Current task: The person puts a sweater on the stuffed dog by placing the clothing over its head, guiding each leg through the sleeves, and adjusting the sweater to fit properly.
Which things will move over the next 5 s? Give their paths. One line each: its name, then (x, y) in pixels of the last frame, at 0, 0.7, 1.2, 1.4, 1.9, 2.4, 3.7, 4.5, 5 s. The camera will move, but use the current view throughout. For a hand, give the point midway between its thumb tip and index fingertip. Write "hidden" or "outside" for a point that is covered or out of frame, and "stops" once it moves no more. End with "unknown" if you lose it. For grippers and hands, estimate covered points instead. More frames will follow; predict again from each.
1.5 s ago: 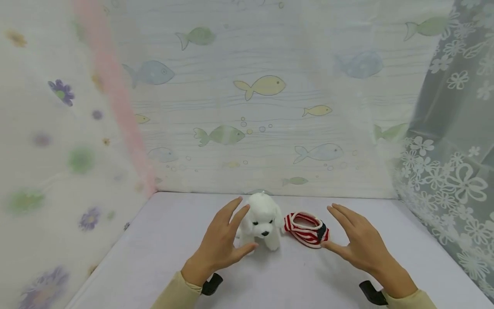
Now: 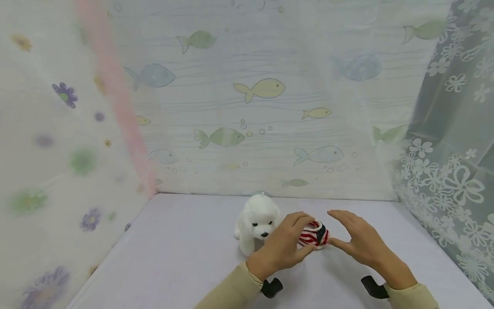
white stuffed dog: (258, 223) (258, 223) (258, 223) (258, 223) (258, 223) (258, 223) (258, 223) (251, 235) (252, 231)
red and white striped sweater: (313, 234) (311, 232) (309, 233) (309, 234) (313, 240) (323, 237) (261, 205) (260, 210) (259, 213)
left hand: (313, 233) (307, 230) (303, 232) (300, 234) (305, 238) (313, 232) (254, 197) (257, 217) (252, 219)
right hand: (326, 227) (315, 231) (312, 233) (312, 234) (316, 237) (324, 228) (268, 195) (263, 210) (262, 215)

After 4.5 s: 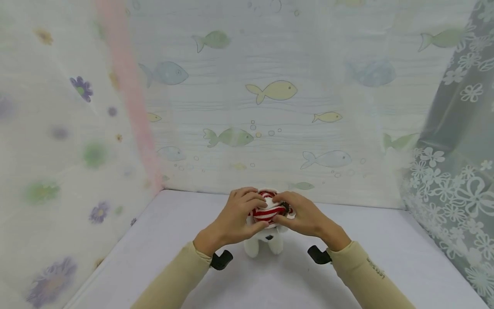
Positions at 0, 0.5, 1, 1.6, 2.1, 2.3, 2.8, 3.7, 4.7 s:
white stuffed dog: (265, 232) (264, 230) (264, 231) (277, 229) (277, 231) (278, 232) (278, 224) stops
red and white striped sweater: (269, 209) (267, 212) (267, 213) (279, 224) (279, 225) (279, 226) (279, 229) (279, 233) (278, 238)
left hand: (264, 216) (258, 218) (257, 222) (267, 228) (266, 227) (265, 228) (268, 232) (272, 234) (272, 235)
right hand: (270, 210) (269, 215) (269, 220) (284, 226) (285, 223) (287, 227) (286, 228) (285, 234) (281, 238)

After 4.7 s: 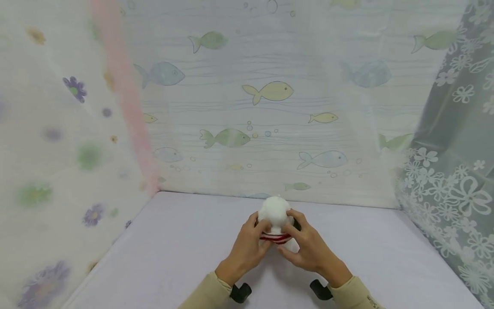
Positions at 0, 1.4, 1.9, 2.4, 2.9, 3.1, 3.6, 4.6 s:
red and white striped sweater: (276, 239) (277, 240) (278, 243) (279, 244) (278, 244) (278, 245) (278, 239) (277, 229)
left hand: (269, 236) (267, 236) (267, 224) stops
right hand: (278, 239) (281, 238) (284, 222) stops

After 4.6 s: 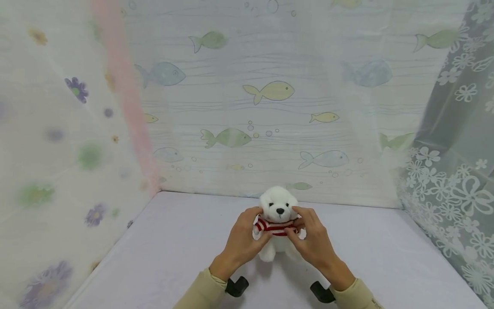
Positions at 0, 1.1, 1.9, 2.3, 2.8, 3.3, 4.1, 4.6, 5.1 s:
white stuffed dog: (279, 225) (272, 218) (277, 219) (273, 220) (275, 220) (275, 221) (280, 222) (279, 220) (281, 241)
red and white striped sweater: (278, 228) (276, 210) (280, 213) (276, 211) (278, 213) (278, 214) (282, 222) (276, 225) (277, 235)
right hand: (287, 219) (275, 233) (272, 241) (276, 237) (276, 237) (276, 235) (274, 236) (273, 232) (277, 239)

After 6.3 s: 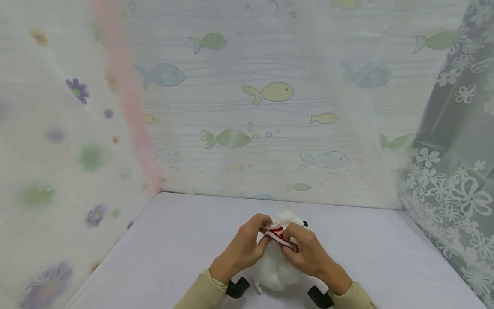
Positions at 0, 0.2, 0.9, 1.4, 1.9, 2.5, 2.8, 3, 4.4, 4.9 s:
red and white striped sweater: (279, 235) (277, 234) (276, 235) (278, 239) (279, 244) (279, 245) (279, 246) (279, 246) (277, 250) (275, 250)
right hand: (282, 242) (278, 236) (278, 233) (280, 230) (277, 232) (279, 232) (280, 232) (280, 231) (277, 234) (277, 233)

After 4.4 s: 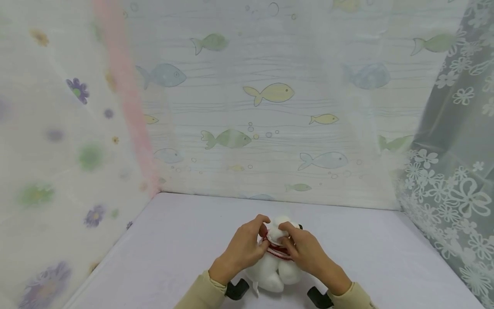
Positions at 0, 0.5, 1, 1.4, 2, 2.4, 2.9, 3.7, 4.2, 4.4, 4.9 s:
white stuffed dog: (277, 257) (276, 256) (276, 257) (276, 256) (273, 257) (270, 252) (267, 247) (278, 248) stops
red and white striped sweater: (277, 250) (275, 250) (276, 252) (275, 251) (276, 251) (272, 243) (268, 237) (270, 237) (278, 230) stops
left hand: (266, 230) (261, 232) (266, 233) (263, 232) (267, 233) (264, 226) (259, 223) (269, 231) stops
right hand: (277, 234) (277, 233) (274, 235) (277, 234) (273, 233) (271, 236) (273, 243) (279, 234) (281, 227) (281, 226) (277, 230)

